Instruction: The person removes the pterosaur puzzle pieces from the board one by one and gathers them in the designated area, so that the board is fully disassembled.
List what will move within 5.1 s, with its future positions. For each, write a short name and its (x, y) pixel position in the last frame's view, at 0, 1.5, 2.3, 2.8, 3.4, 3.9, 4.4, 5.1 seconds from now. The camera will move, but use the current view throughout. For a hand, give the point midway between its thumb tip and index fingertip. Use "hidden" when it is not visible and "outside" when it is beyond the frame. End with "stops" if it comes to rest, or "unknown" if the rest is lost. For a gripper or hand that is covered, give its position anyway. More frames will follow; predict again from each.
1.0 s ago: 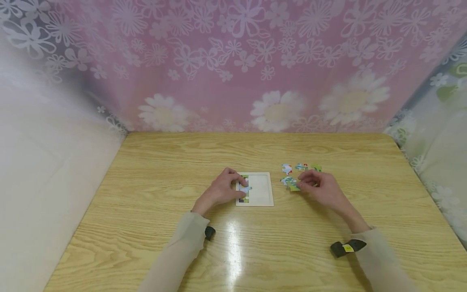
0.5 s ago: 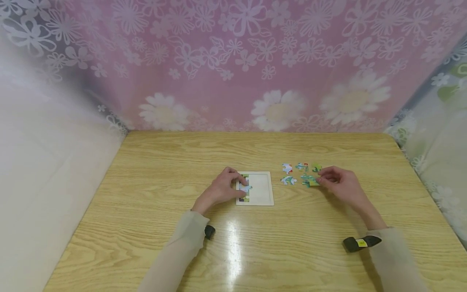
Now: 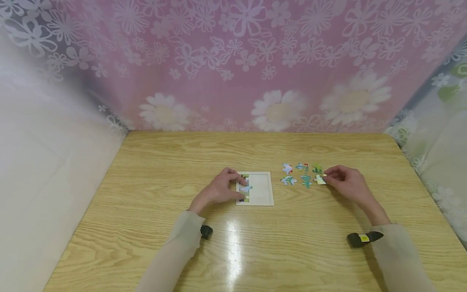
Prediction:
brown, green and pale blue corner puzzle piece: (244, 178) (244, 178) (244, 178) (244, 178) (244, 177) (245, 177) (246, 176) (281, 185)
left hand: (250, 191) (246, 180) (246, 180) (246, 180) (246, 180) (246, 179) (246, 179) (246, 186)
right hand: (329, 176) (267, 174) (254, 181) (253, 176) (251, 175) (252, 175) (255, 172) (288, 182)

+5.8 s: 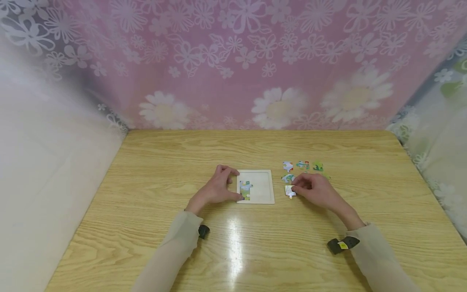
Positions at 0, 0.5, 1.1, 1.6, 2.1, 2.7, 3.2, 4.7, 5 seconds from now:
pale blue edge puzzle piece: (246, 186) (246, 186) (246, 186) (246, 186) (245, 185) (245, 185) (245, 186) (292, 187) (304, 191)
right hand: (297, 188) (292, 184) (264, 182) (255, 184) (254, 184) (253, 183) (253, 182) (300, 184) (312, 187)

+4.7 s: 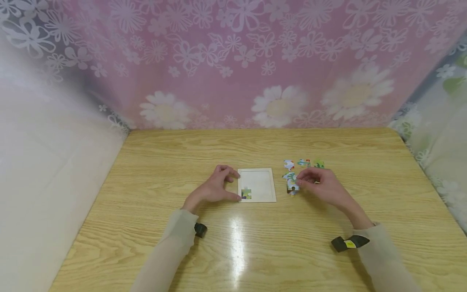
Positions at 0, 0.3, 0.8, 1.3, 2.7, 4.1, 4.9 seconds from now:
pale blue edge puzzle piece: (293, 185) (305, 189) (312, 191) stops
green puzzle piece with dark corner: (247, 194) (247, 194) (247, 194) (247, 194) (247, 194) (247, 192) (257, 190)
right hand: (301, 182) (313, 185) (320, 187) (319, 186) (266, 185) (255, 190) (264, 186)

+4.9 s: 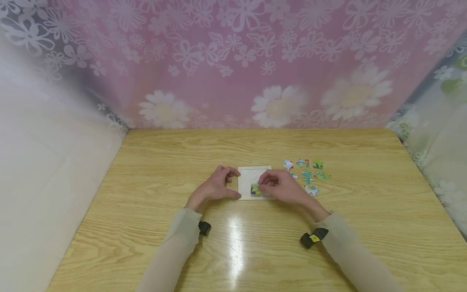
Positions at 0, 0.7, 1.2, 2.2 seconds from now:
green puzzle piece with dark corner: (256, 190) (285, 187) (303, 187) (329, 190)
right hand: (264, 186) (292, 183) (310, 183) (336, 187)

